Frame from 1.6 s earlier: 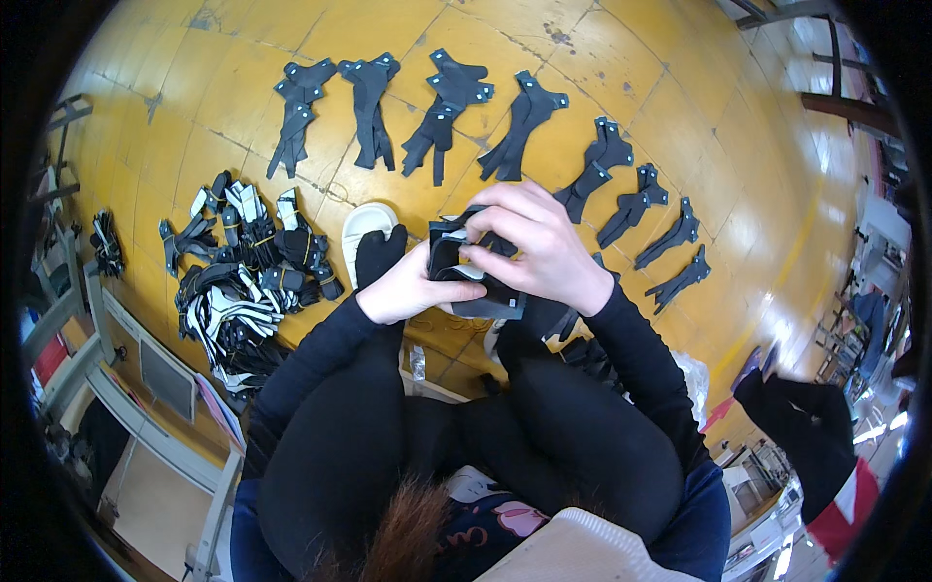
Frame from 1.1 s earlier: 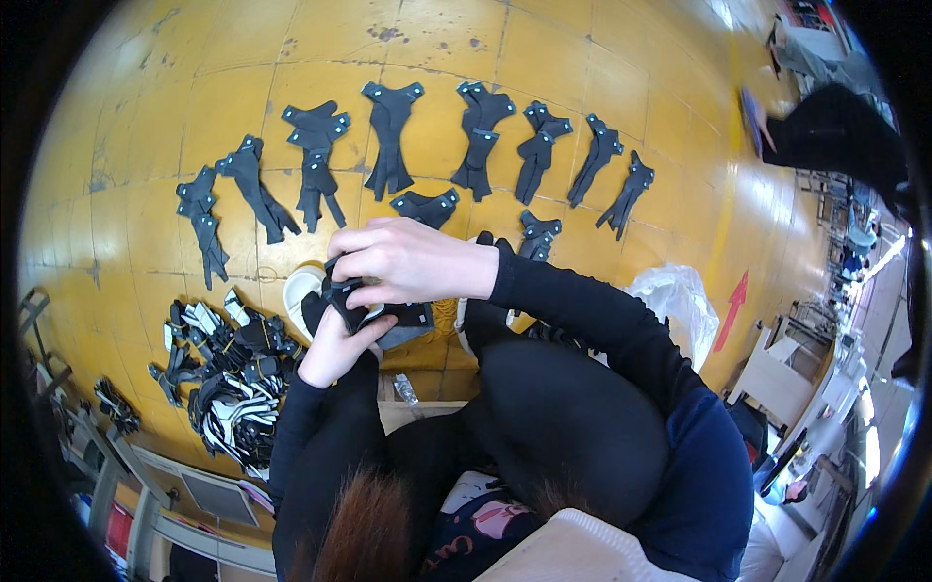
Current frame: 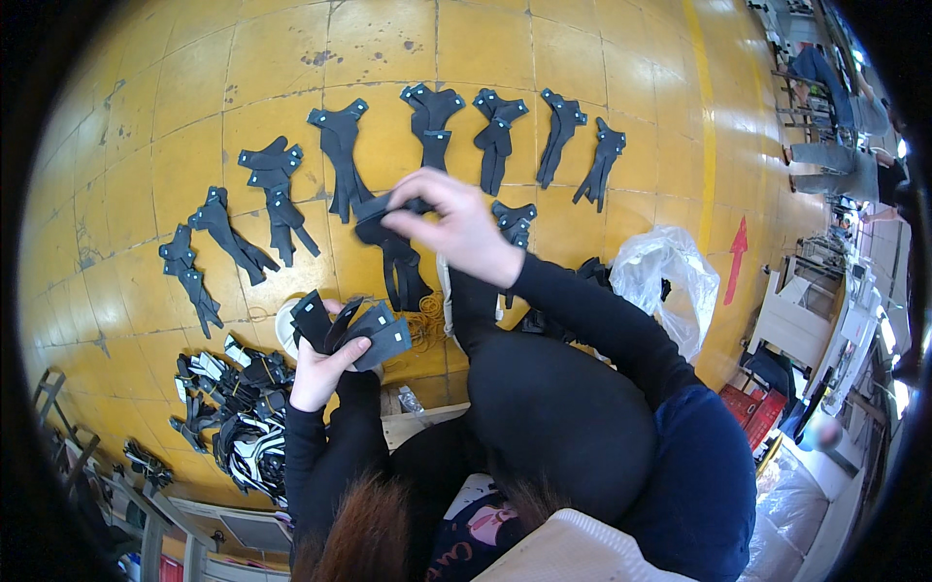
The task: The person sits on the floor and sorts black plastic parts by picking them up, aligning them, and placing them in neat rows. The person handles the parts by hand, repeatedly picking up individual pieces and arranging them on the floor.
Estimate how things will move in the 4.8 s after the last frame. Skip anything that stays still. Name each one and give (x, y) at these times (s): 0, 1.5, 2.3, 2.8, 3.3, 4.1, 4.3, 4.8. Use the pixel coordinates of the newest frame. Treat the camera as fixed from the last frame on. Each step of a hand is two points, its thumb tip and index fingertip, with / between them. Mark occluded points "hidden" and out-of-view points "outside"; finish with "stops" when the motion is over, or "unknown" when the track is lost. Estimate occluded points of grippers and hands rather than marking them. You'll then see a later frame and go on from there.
stack of black flat pieces: (347, 332) (342, 308) (341, 311) (368, 323) (336, 304) (328, 314) (341, 315) (346, 321)
black flat piece with label: (379, 221) (433, 149) stops
black flat piece with label: hidden hidden hidden hidden hidden (345, 296) (359, 293) (444, 185)
left hand: (363, 343)/(340, 310) (361, 319)/(343, 278) (365, 324)/(357, 291) (388, 333)/(381, 302) (354, 311)/(343, 281) (350, 316)/(339, 307) (360, 323)/(347, 315) (364, 325)/(353, 326)
right hand: (395, 223)/(401, 205) (389, 240)/(382, 239) (366, 278)/(357, 268) (334, 292)/(328, 282) (370, 244)/(357, 242) (359, 297)/(363, 283) (367, 294)/(373, 280) (462, 178)/(467, 164)

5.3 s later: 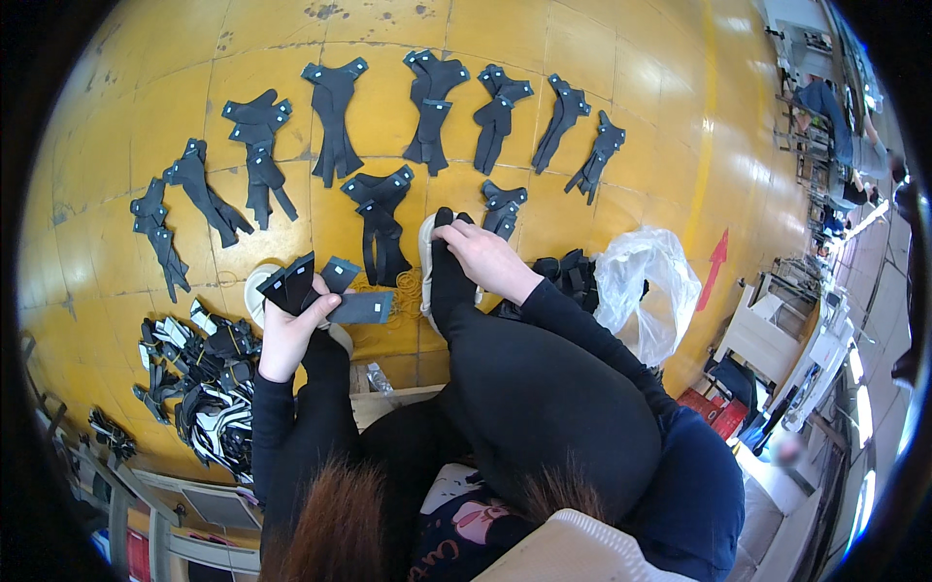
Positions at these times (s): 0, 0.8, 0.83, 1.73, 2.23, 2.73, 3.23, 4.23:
stack of black flat pieces: (320, 291) (328, 291) (325, 292) (313, 284) (273, 283) (229, 290) (240, 287) (261, 280)
black flat piece with label: (450, 163) (452, 171) (447, 169) (250, 203) (207, 204) stops
black flat piece with label: hidden hidden hidden hidden hidden (209, 305) (220, 297) (228, 295)
left hand: (335, 298)/(323, 299) (349, 305)/(338, 308) (348, 304)/(338, 306) (339, 301)/(330, 299) (295, 284)/(282, 283) (244, 284)/(236, 288) (258, 280)/(247, 281) (275, 283)/(255, 277)
right hand: (456, 248)/(443, 236) (470, 168)/(468, 153) (464, 165)/(461, 150) (251, 179)/(246, 172) (209, 176)/(200, 159) (232, 225)/(250, 240) (216, 249)/(223, 252) (216, 284)/(220, 278)

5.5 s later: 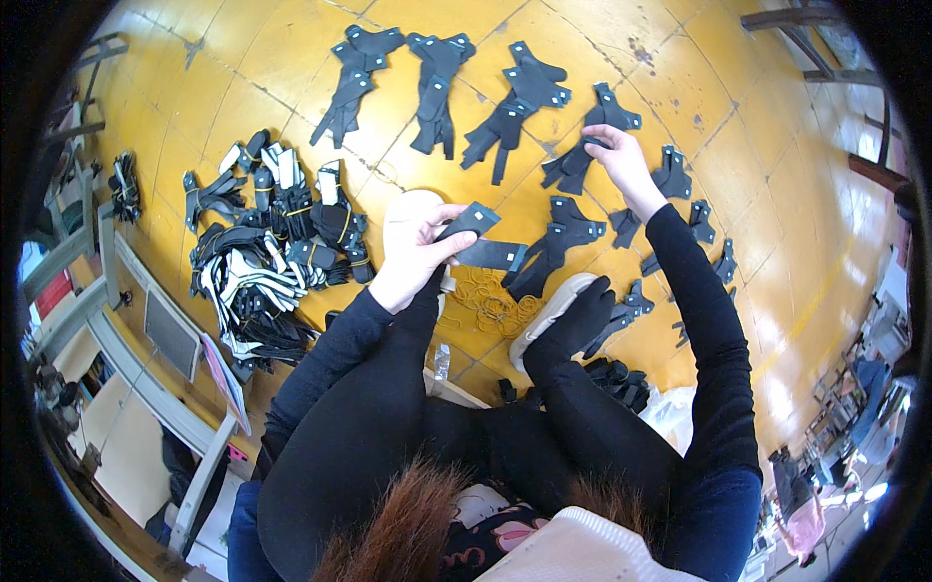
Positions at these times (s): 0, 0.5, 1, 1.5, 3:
stack of black flat pieces: (478, 236) (474, 219) (467, 237) (493, 231) (551, 117)
black flat piece with label: (577, 157) (498, 188) (611, 245) (625, 340) (623, 319)
left hand: (472, 237)/(471, 210) (463, 231)/(461, 206) (453, 246)/(465, 228) (481, 256)/(497, 239) (549, 127)/(541, 102)
right hand: (586, 148)/(581, 131) (512, 181)/(503, 179) (631, 270)/(621, 252) (640, 349)/(646, 336) (558, 314)/(560, 309)

